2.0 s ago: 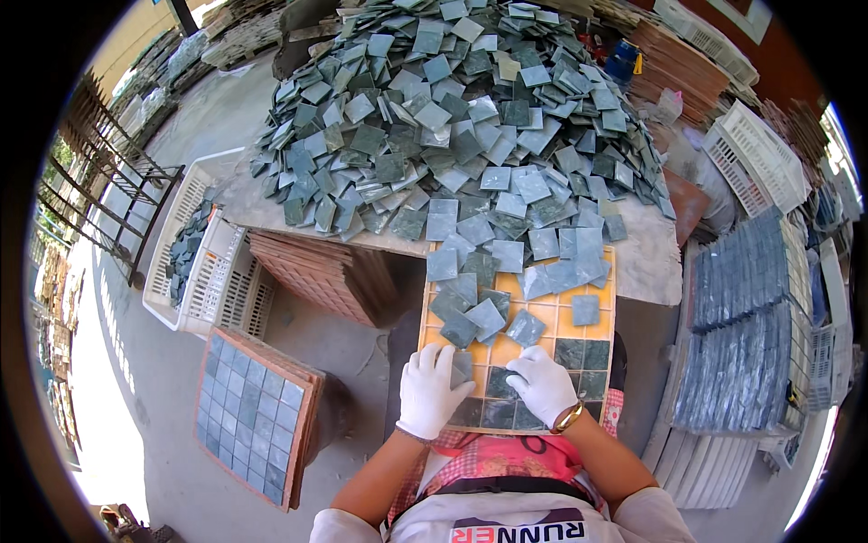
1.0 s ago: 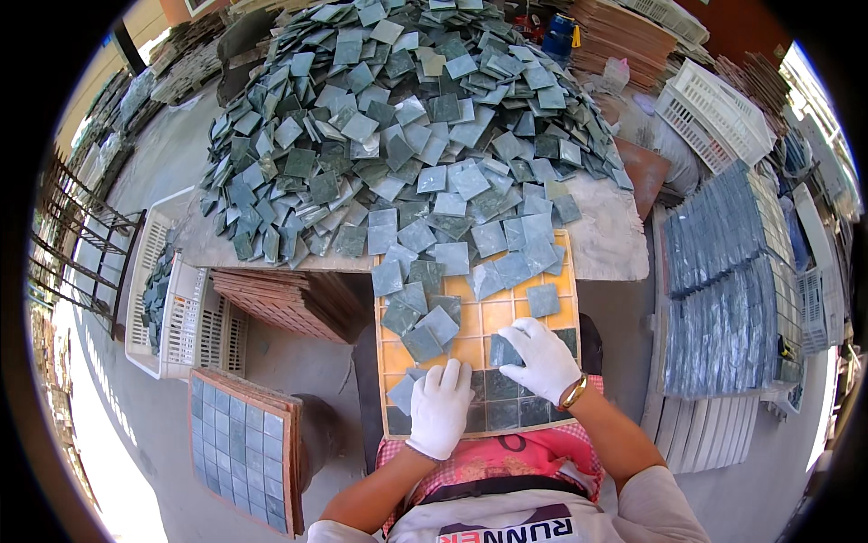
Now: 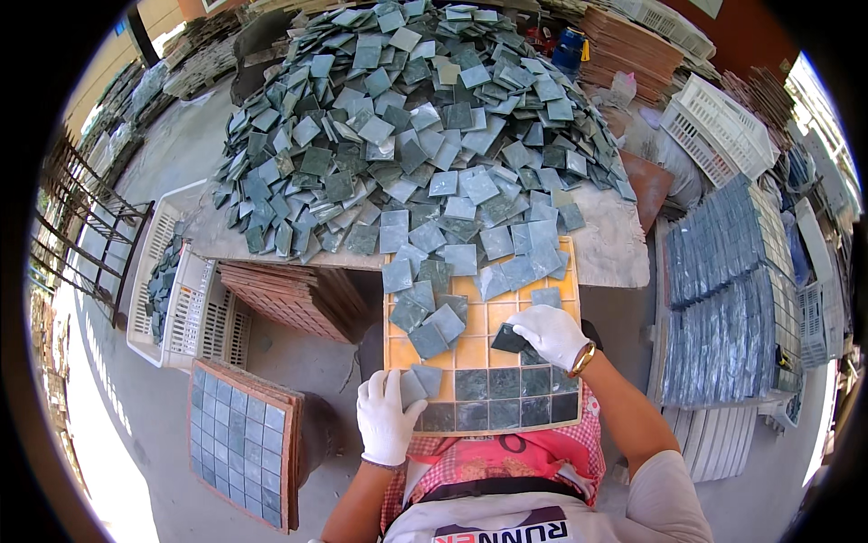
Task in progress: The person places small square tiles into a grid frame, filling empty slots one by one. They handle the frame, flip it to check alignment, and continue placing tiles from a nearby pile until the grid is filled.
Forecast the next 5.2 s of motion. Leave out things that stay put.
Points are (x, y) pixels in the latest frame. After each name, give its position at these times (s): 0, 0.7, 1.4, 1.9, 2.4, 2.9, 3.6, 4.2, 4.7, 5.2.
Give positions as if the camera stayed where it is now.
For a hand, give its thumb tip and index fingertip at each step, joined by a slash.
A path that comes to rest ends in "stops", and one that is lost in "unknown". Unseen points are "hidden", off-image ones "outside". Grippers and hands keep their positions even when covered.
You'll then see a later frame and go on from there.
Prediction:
blue-green square tile: (510, 338) (478, 351) stops
blue-grey square tile: (427, 380) (427, 380) (448, 385) (438, 385) stops
dark green square tile: (429, 339) (429, 339) (429, 339) (429, 339) (424, 342) (405, 357) stops
light blue square tile: (445, 323) (445, 323) (445, 323) (445, 323) (445, 323) (445, 323) (443, 327) (489, 342) (467, 353) (471, 352)
dark green square tile: (452, 308) (452, 308) (452, 308) (452, 308) (452, 308) (452, 308) (448, 320) (444, 330) (434, 350) (437, 354)
left hand: (420, 403)/(401, 372) (409, 410)/(390, 379) (399, 388)/(394, 364) (409, 406)/(410, 374) (410, 399)/(414, 363) (393, 371)/(383, 340) (410, 364)/(391, 331) (446, 345)/(431, 319) (428, 355)/(422, 337) (432, 372)/(435, 338)
right hand: (517, 332)/(512, 323) (457, 391)/(456, 363) (462, 378)/(458, 366) (448, 408)/(443, 392) (443, 356)/(429, 325) (418, 375)/(413, 340) (457, 344)/(443, 302) (492, 335)/(486, 325) (476, 361)/(475, 340) (495, 343)/(494, 322)

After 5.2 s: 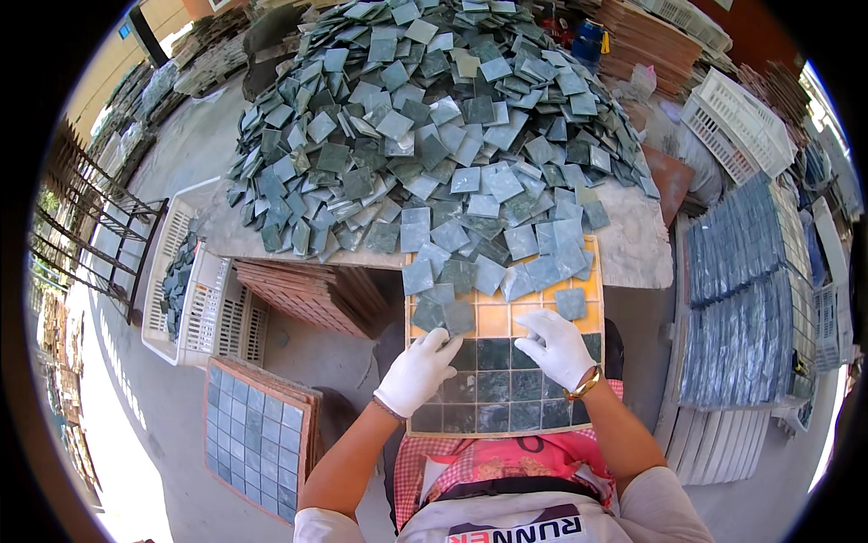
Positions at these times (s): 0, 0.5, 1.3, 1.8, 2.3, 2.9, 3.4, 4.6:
grey-green square tile: (429, 315) (429, 315) (418, 333) (427, 332) (432, 328) hidden hidden hidden
green square stone tile: (418, 277) (418, 277) (418, 277) (418, 277) (429, 295) (420, 316) hidden hidden
blue-grey square tile: (439, 295) (439, 295) (439, 295) (439, 295) (473, 310) (511, 327) (502, 336) hidden
left hand: (453, 372)/(457, 338) (437, 345)/(418, 316) (421, 352)/(414, 312) (427, 356)/(429, 322) (430, 347)/(419, 311) (478, 354)/(490, 325) (461, 346)/(438, 305) (404, 354)/(389, 335)
right hand: (518, 344)/(517, 322) (466, 327)/(468, 293) (474, 319)/(472, 306) (468, 345)/(474, 313) (449, 298)/(438, 280) (519, 316)/(518, 311) (506, 360)/(508, 347) (474, 355)/(460, 334)

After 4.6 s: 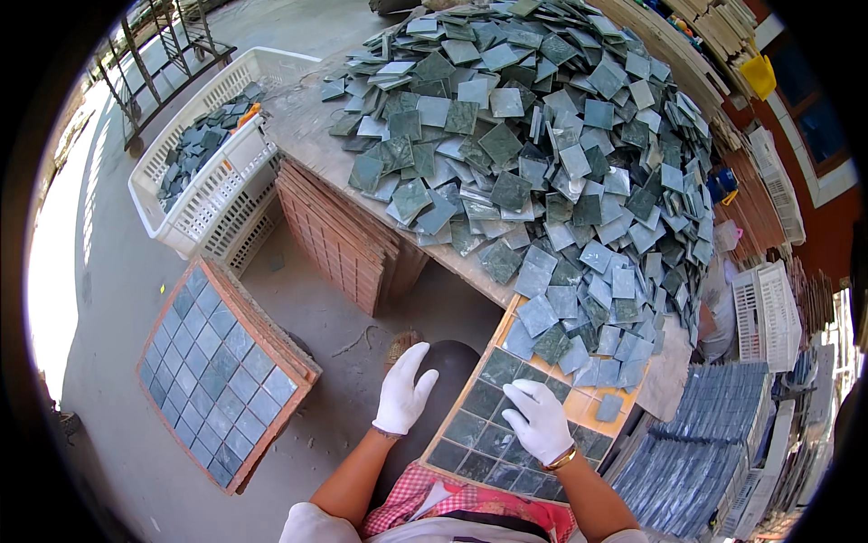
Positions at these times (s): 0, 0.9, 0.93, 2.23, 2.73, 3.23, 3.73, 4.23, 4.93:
blue-grey square stone tile: (609, 407) (609, 407) (609, 407) (609, 407) (609, 407) (611, 397) (597, 402) (581, 402) (578, 401)
left hand: (432, 372)/(424, 346) (437, 335)/(435, 333) (438, 335)/(436, 332) (456, 376)/(446, 343) (522, 430)/(532, 412) (541, 443)/(557, 423) (545, 439)/(566, 394) (535, 440)/(549, 398) (546, 460)/(565, 418)
right hand: (510, 412)/(510, 388) (544, 399)/(542, 392) (545, 398)/(542, 392) (522, 390)/(531, 367) (583, 399)/(586, 385) (575, 410)/(583, 393) (588, 416)/(603, 391) (581, 398)/(582, 392) (624, 384)/(621, 370)

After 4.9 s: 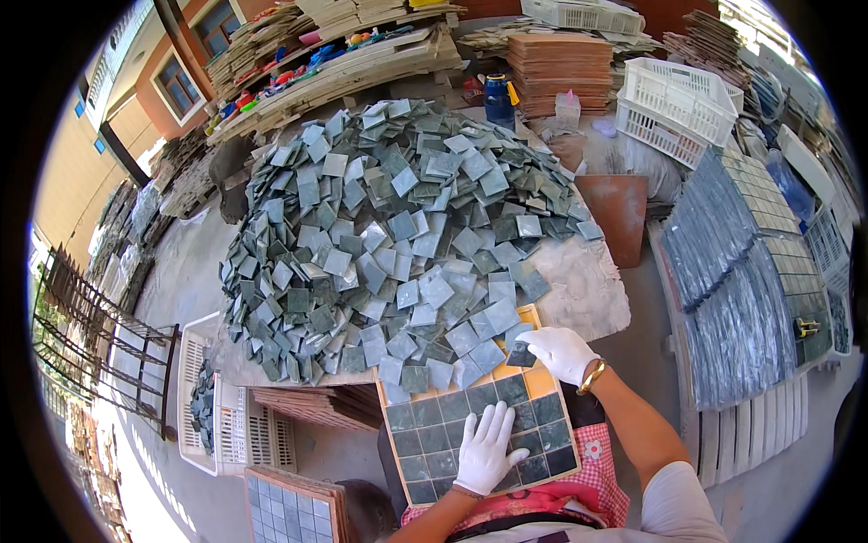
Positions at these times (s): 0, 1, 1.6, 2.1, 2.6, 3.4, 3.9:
dark green stone tile: hidden hidden hidden hidden hidden (503, 299) (519, 309)
left hand: (527, 451)/(509, 411) (484, 370)/(472, 330) (487, 336)/(477, 304) (484, 343)/(479, 325) (496, 344)/(479, 317) (497, 366)/(492, 348) (501, 370)/(491, 350)
right hand: (531, 348)/(522, 339) (496, 346)/(489, 304) (504, 311)/(515, 289) (514, 324)/(517, 291) (537, 364)/(522, 344) (512, 304)/(505, 283) (515, 299)/(510, 296)

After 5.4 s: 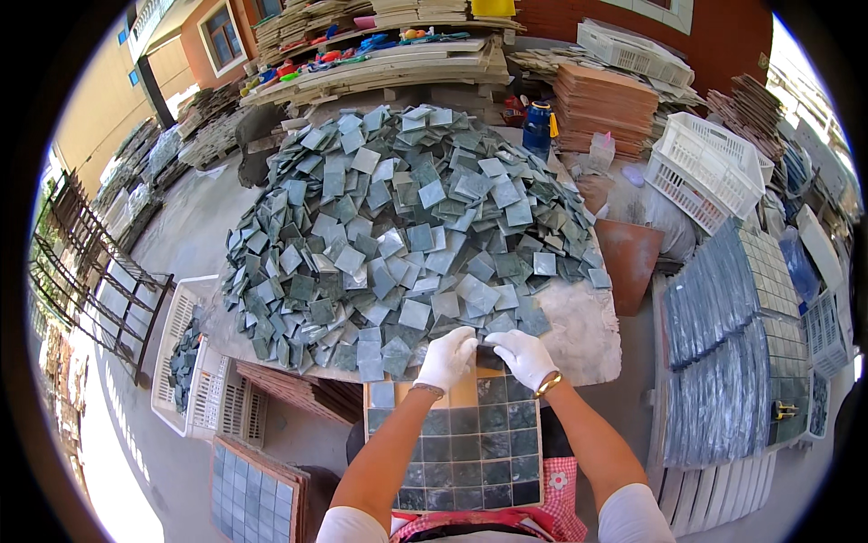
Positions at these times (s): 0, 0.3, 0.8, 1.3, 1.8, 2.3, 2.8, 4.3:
dark teal square tile: hidden hidden hidden hidden (422, 344) (438, 334) (466, 356) hidden
left hand: (473, 340)/(474, 335) (451, 401)/(447, 385) (501, 428)/(490, 400) (429, 343)/(408, 323) (435, 397)/(436, 385) (195, 361)/(200, 357) (418, 386)/(395, 354) (428, 409)/(423, 384)
right hand: (496, 350)/(489, 338) (495, 351)/(492, 343) (462, 343)/(467, 317) (474, 323)/(474, 314) (444, 374)/(437, 367) (435, 349)/(449, 320) (469, 354)/(465, 344) (457, 362)/(455, 347)

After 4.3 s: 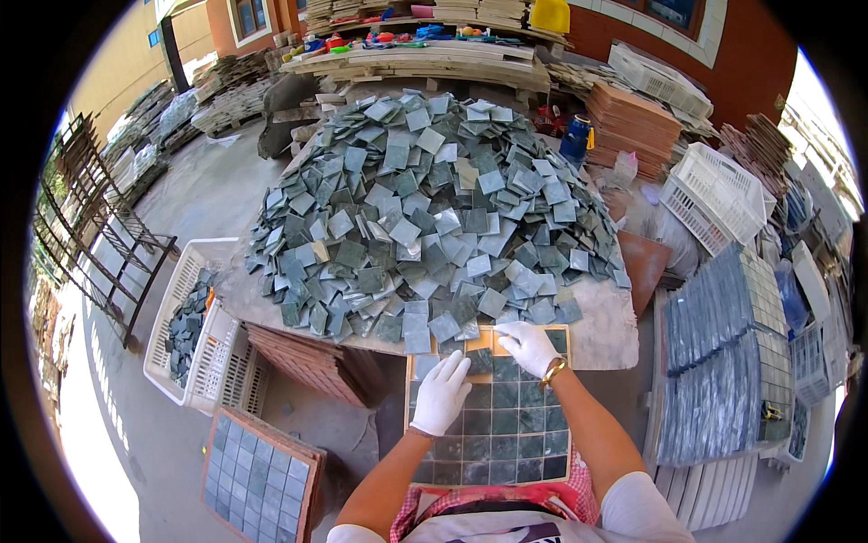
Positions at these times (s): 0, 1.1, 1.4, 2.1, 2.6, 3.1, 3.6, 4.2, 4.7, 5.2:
dark green square tile: hidden (493, 327) (510, 334) (504, 342) (504, 342) (510, 344) (481, 367) stops
green square tile: hidden hidden hidden hidden hidden hidden hidden (485, 319) (510, 340) hidden
left hand: (468, 385)/(468, 359) (477, 385)/(479, 367) (479, 374)/(478, 361) (479, 381)/(477, 374) (192, 302)/(193, 304) (416, 406)/(413, 394) (441, 376)/(410, 354) (444, 375)/(418, 363) (441, 373)/(414, 360) (423, 365)/(410, 357)
right hand: (500, 340)/(497, 328) (498, 321)/(498, 314) (514, 325)/(509, 317) (552, 365)/(551, 355) (514, 351)/(514, 336) (513, 342)/(512, 326) (482, 370)/(485, 361) (490, 311)/(487, 300) (511, 341)/(508, 326) (491, 319)/(498, 300)

